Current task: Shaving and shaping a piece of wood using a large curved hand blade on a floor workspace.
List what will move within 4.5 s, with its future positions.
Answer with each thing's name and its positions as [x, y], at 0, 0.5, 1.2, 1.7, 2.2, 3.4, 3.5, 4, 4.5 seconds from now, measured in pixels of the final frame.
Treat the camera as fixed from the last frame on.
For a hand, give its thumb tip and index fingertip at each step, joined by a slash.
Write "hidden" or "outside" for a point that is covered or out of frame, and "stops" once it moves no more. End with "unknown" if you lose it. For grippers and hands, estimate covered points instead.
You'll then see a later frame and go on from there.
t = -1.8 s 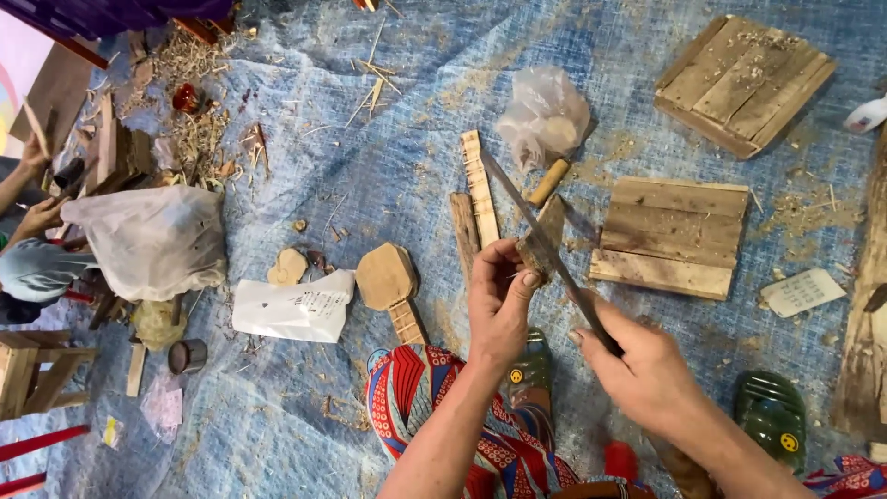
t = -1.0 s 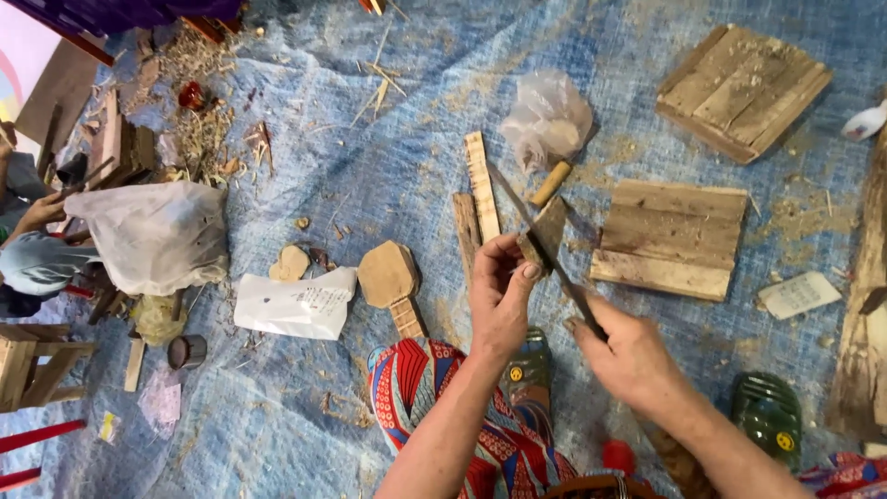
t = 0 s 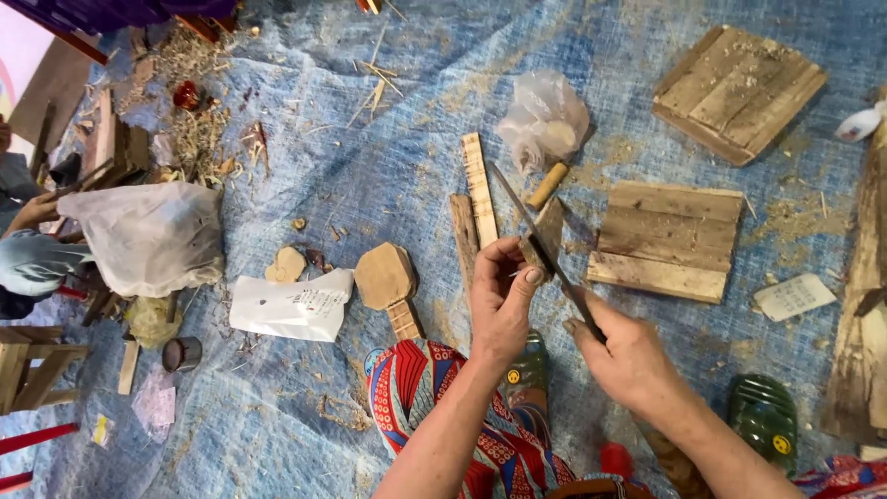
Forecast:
right hand: [576, 333]/[567, 288] [579, 331]/[572, 286] [579, 328]/[572, 307] [576, 323]/[565, 295] [573, 327]/[566, 296] [578, 328]/[564, 305] [575, 328]/[561, 307] [578, 325]/[566, 305] [575, 322]/[564, 300]

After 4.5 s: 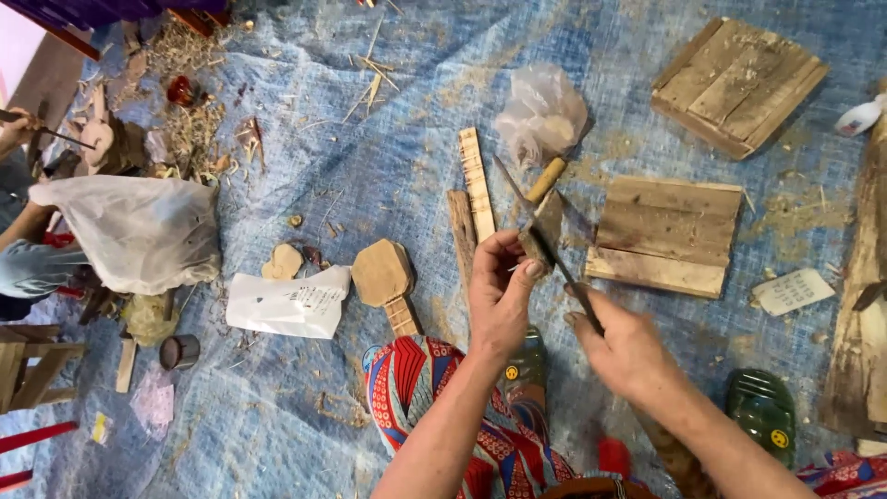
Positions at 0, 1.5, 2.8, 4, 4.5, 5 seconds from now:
long-handled curved blade: [583, 301] [590, 309] [586, 300] [603, 306] [701, 305] [755, 365]
left hand: [541, 259]/[520, 228] [533, 257]/[513, 229] [542, 257]/[520, 228] [546, 258]/[526, 229] [523, 244]/[504, 206] [574, 244]/[528, 193]
right hand: [575, 321]/[565, 298] [583, 338]/[568, 305] [577, 325]/[570, 311] [588, 317]/[584, 298] [728, 257]/[662, 268] [752, 347]/[729, 325]

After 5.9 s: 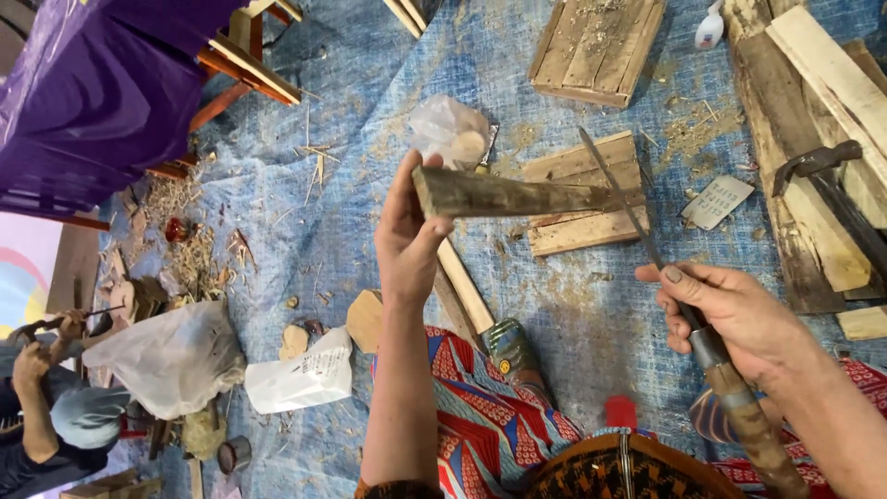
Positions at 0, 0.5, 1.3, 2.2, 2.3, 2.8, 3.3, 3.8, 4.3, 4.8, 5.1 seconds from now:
long-handled curved blade: [683, 302] [553, 309] [534, 314] [546, 310] [549, 311] [539, 310] [546, 297] [541, 306] [566, 283] [524, 309] [527, 310]
dark weathered wood slat: [520, 197] [518, 209] [505, 211] [507, 214] [507, 212] [500, 212] [498, 206] [500, 210] [490, 208] stops
left hand: [455, 223]/[413, 156] [492, 268]/[431, 206] [476, 264]/[415, 204] [470, 258]/[422, 202] [472, 249]/[424, 198] [458, 243]/[413, 199] [457, 235]/[410, 193] [457, 242]/[410, 200] [450, 247]/[402, 200] [448, 249]/[400, 209] [449, 249]/[401, 208]
right hand: [668, 277]/[643, 276] [551, 321]/[539, 321] [535, 326]/[517, 327] [551, 318]/[530, 322] [549, 321]/[530, 322] [540, 322]/[525, 323] [548, 309]/[529, 308] [538, 319]/[523, 316] [551, 286]/[550, 295] [523, 324]/[507, 323] [526, 322]/[511, 323]

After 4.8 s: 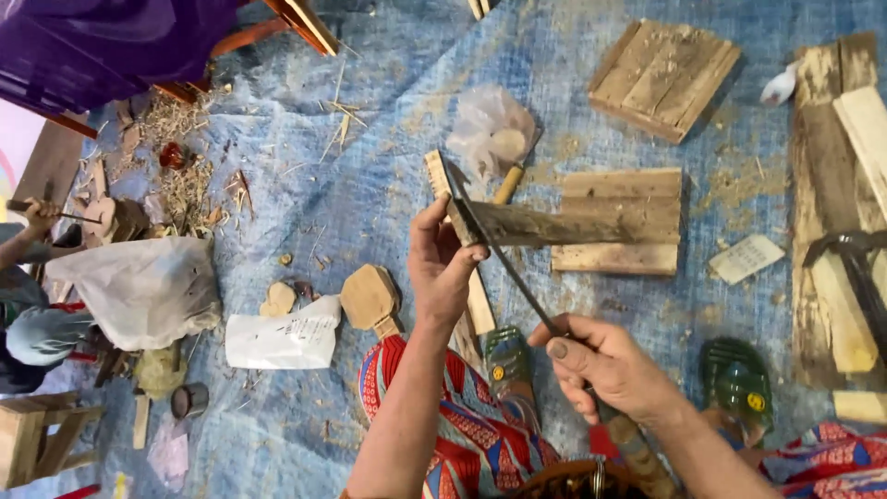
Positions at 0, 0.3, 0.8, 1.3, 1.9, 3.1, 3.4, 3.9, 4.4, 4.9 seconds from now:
long-handled curved blade: [556, 331] [557, 331] [561, 332] [564, 329] [573, 331] [590, 334] [579, 329] [580, 328] [580, 330] [583, 337]
left hand: [487, 254]/[447, 203] [488, 254]/[448, 202] [492, 258]/[451, 204] [499, 257]/[457, 201] [510, 258]/[465, 197] [521, 263]/[477, 198] stops
right hand: [555, 347]/[534, 341] [556, 345]/[535, 341] [558, 347]/[539, 342] [566, 348]/[546, 337] [574, 352]/[555, 342] [593, 364]/[569, 354] [579, 346]/[562, 340] [579, 346]/[561, 338] [582, 346]/[566, 338] [595, 372]/[570, 367]

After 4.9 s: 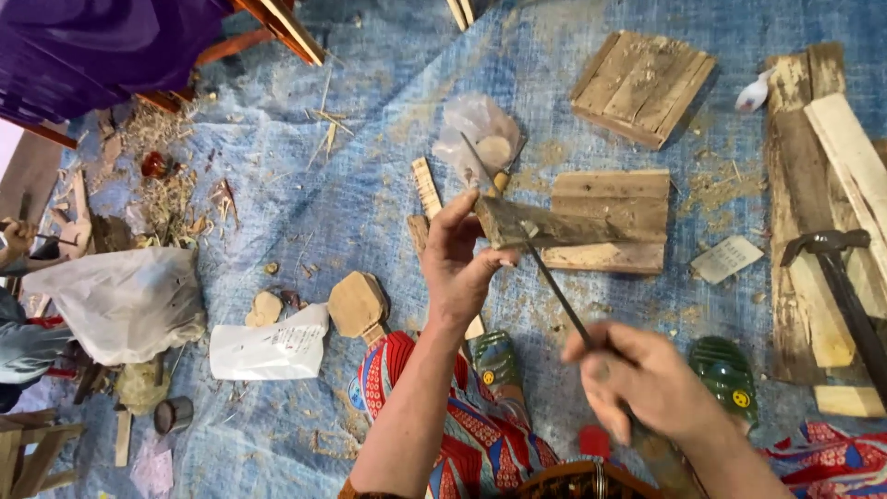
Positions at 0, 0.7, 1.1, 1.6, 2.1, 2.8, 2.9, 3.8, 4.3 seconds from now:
long-handled curved blade: [579, 328] [575, 331] [579, 341] [586, 333] [588, 323] [600, 331] [604, 332] [600, 328] [596, 331]
dark weathered wood slat: [549, 227] [553, 227] [544, 229] [550, 234] [554, 231] [564, 238] [565, 237] [568, 241] [560, 241]
left hand: [520, 262]/[475, 197] [524, 261]/[480, 197] [516, 261]/[473, 202] [518, 267]/[473, 209] [528, 259]/[485, 201] [550, 271]/[511, 205] stops
right hand: [592, 360]/[566, 358] [579, 346]/[563, 345] [587, 374]/[566, 366] [601, 362]/[578, 361] [598, 331]/[571, 345] [603, 340]/[575, 346] [602, 342]/[576, 346] [601, 335]/[574, 339] [595, 343]/[572, 346]

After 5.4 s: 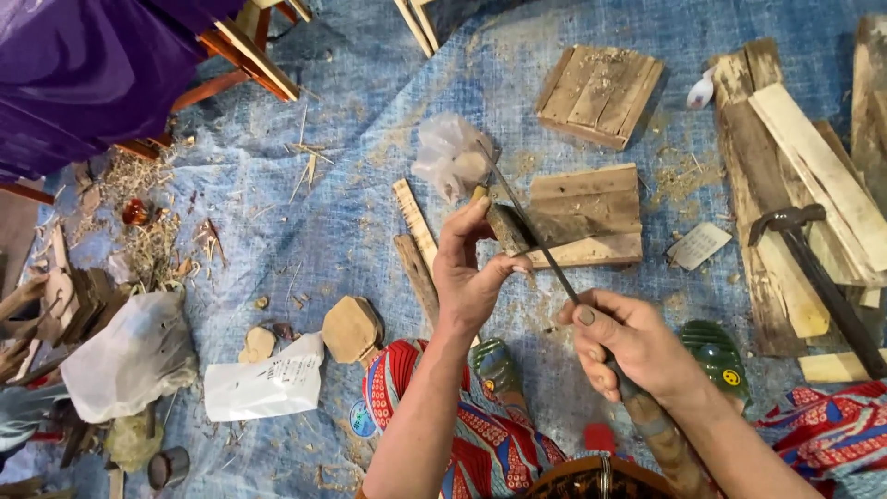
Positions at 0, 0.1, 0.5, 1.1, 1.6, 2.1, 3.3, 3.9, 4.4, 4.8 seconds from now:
long-handled curved blade: [579, 305] [582, 309] [586, 312] [583, 298] [575, 311] [587, 304] [558, 310] [550, 308] [556, 303] [544, 300]
dark weathered wood slat: [538, 229] [537, 226] [537, 224] [537, 221] [544, 218] [531, 221] [526, 216] [522, 223] [524, 221] [518, 215]
left hand: [535, 262]/[485, 197] [532, 261]/[484, 197] [531, 259]/[484, 194] [520, 258]/[476, 203] [522, 257]/[481, 197] [508, 252]/[454, 193] [503, 250]/[459, 196] [495, 259]/[447, 205] [492, 253]/[448, 203] [494, 251]/[448, 199]
right hand: [581, 309]/[563, 322] [588, 320]/[565, 328] [590, 320]/[570, 327] [584, 300]/[564, 307] [573, 314]/[560, 329] [578, 295]/[578, 317] [559, 323]/[545, 330] [553, 322]/[541, 333] [557, 312]/[544, 318] [551, 316]/[541, 324]

